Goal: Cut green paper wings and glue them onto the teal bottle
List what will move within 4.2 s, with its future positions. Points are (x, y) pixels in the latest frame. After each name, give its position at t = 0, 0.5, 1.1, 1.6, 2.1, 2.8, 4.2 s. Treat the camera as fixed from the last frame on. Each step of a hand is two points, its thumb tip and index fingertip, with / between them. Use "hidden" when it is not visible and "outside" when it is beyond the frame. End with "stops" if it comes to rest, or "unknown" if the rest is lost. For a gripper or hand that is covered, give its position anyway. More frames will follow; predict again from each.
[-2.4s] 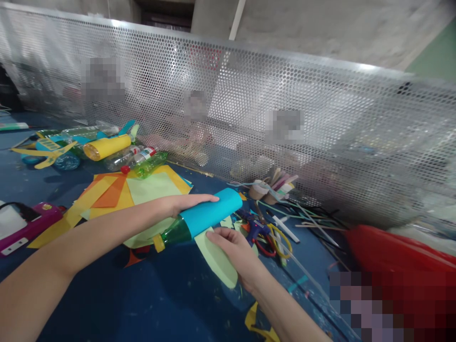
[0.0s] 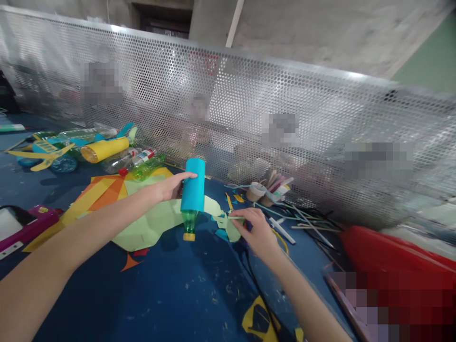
teal paper-wrapped bottle: (193, 193) (197, 178) (206, 186) (196, 208) (192, 214) (186, 205) (185, 204)
light green paper wing: (212, 206) (214, 174) (227, 175) (210, 191) (208, 194) (200, 181) (201, 178)
light green paper wing: (234, 228) (233, 254) (242, 232) (240, 234) (228, 246) (226, 248) (214, 251)
left hand: (199, 176)/(199, 179) (194, 172)/(191, 168) (188, 178)/(193, 181) (168, 203)/(183, 194) (193, 224)/(201, 206) (187, 215)/(195, 190) (193, 206)/(193, 186)
right hand: (233, 220)/(230, 218) (222, 230)/(219, 218) (234, 214)/(233, 208) (232, 216)/(231, 214) (221, 224)/(221, 213) (218, 226)/(221, 218) (243, 223)/(247, 228)

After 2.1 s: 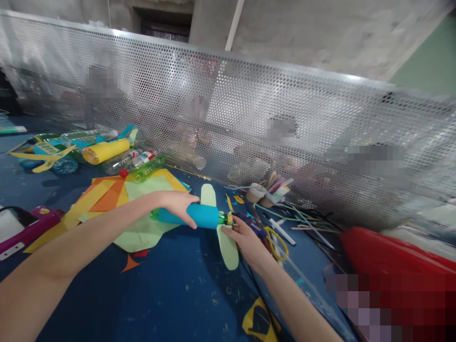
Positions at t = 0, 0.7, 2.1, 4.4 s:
teal paper-wrapped bottle: (192, 215) (186, 206) (185, 205) (190, 195)
light green paper wing: (208, 196) (200, 183) (201, 179) (193, 167)
light green paper wing: (228, 247) (226, 249) (214, 253) (214, 253)
dark blue hot glue gun: hidden hidden (251, 217) (238, 212)
left hand: (193, 225)/(201, 208) (187, 216)/(195, 191) (193, 207)/(193, 188) (194, 189)/(191, 180)
right hand: (221, 226)/(221, 214) (218, 227)/(221, 219) (243, 225)/(247, 229) (228, 217)/(230, 230)

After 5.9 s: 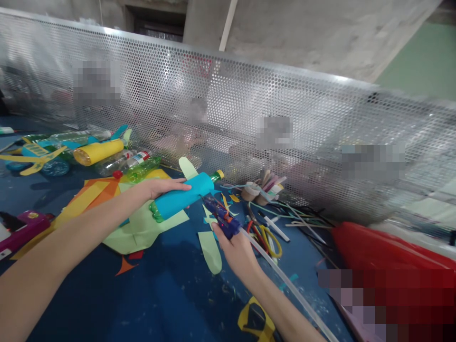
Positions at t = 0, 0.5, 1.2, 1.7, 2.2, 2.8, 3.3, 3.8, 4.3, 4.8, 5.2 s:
teal paper-wrapped bottle: (186, 196) (185, 196) (184, 194) (182, 195) (183, 196) (194, 206) (197, 212) (198, 213) (201, 213) (202, 215) (198, 215)
light green paper wing: (188, 168) (189, 168) (186, 168) (184, 167) (187, 169) (199, 176) (203, 180) stops
light green paper wing: (209, 252) (209, 252) (209, 252) (209, 252) (209, 252) (231, 235) (232, 236) (231, 236) (231, 235) (229, 231) (227, 241)
dark blue hot glue gun: (222, 217) (234, 208) (247, 217) (231, 229) hidden hidden hidden hidden hidden hidden hidden
left hand: (189, 188)/(191, 181) (191, 188)/(188, 181) (187, 187)/(185, 180) (188, 187)/(183, 180) (190, 189)/(186, 183) (200, 200)/(198, 189) (205, 206)/(203, 194) (206, 209)/(206, 196) (207, 214)/(213, 197) (209, 214)/(212, 197) (203, 213)/(208, 198)
right hand: (214, 222)/(216, 217) (224, 215)/(225, 220) (237, 208)/(226, 218) (231, 230)/(232, 230) (214, 235)/(208, 232) (224, 215)/(223, 218) (226, 213)/(224, 218) (226, 213)/(225, 219) (228, 212)/(225, 216) (225, 214)/(222, 217) (247, 204)/(242, 200)

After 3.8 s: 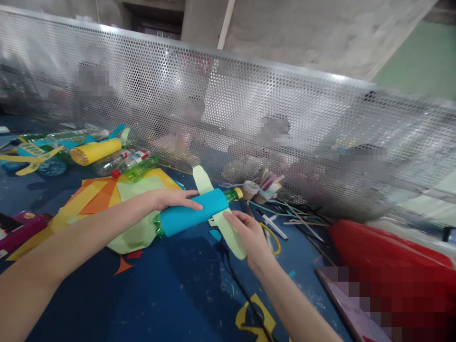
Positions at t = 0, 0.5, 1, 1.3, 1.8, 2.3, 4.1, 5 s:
teal paper-wrapped bottle: (197, 212) (199, 212) (200, 213) (196, 214) (198, 219) (201, 215) (205, 215) (203, 196)
light green paper wing: (202, 180) (203, 178) (203, 179) (203, 182) (205, 184) (203, 185) (186, 183) (172, 201)
light green paper wing: (229, 235) (230, 233) (227, 230) (225, 240) (224, 241) (230, 233) (234, 208) (202, 168)
left hand: (204, 208)/(204, 195) (205, 212)/(211, 196) (207, 213)/(210, 196) (201, 212)/(206, 197) (199, 213)/(205, 201) (204, 205)/(203, 196) (200, 183)/(206, 187) (184, 174)/(190, 176)
right hand: (224, 212)/(223, 217) (226, 211)/(223, 215) (224, 212)/(221, 215) (245, 202)/(240, 199) (245, 202)/(241, 198) (253, 201)/(251, 198) (202, 236)/(203, 218) (226, 214)/(228, 204)

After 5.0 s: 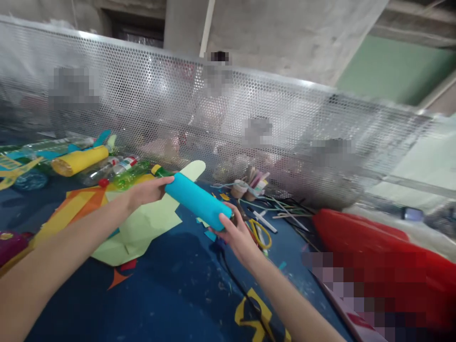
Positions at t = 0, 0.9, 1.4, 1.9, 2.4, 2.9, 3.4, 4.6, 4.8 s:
teal paper-wrapped bottle: (195, 199) (199, 199) (192, 190) (186, 181) (191, 198) stops
light green paper wing: (165, 206) (172, 209) (169, 205) (167, 201) (173, 216) (175, 203) (172, 216) stops
light green paper wing: (193, 171) (193, 174) (184, 170) (175, 167) (177, 175) (179, 181) (180, 188) stops
dark blue hot glue gun: (226, 233) (226, 233) (225, 229) (238, 223) (246, 226) (241, 224) stops
right hand: (219, 214)/(220, 204) (225, 209)/(224, 200) (239, 238)/(240, 233) (255, 225)/(249, 219) (261, 229)/(258, 227) (217, 230)/(219, 233) (207, 238)/(209, 241) stops

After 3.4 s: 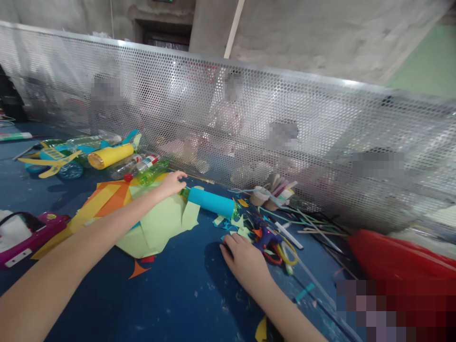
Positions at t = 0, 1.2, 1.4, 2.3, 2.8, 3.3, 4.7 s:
large light green paper sheet: (161, 219) (160, 220) (159, 220) (200, 237) (213, 250) (215, 253) (204, 248)
right hand: (225, 243)/(226, 246) (224, 243)/(224, 245) (224, 244)/(224, 245) (250, 220)/(229, 220) (240, 225)/(237, 221) (244, 224)/(241, 220) (211, 288)/(209, 283)

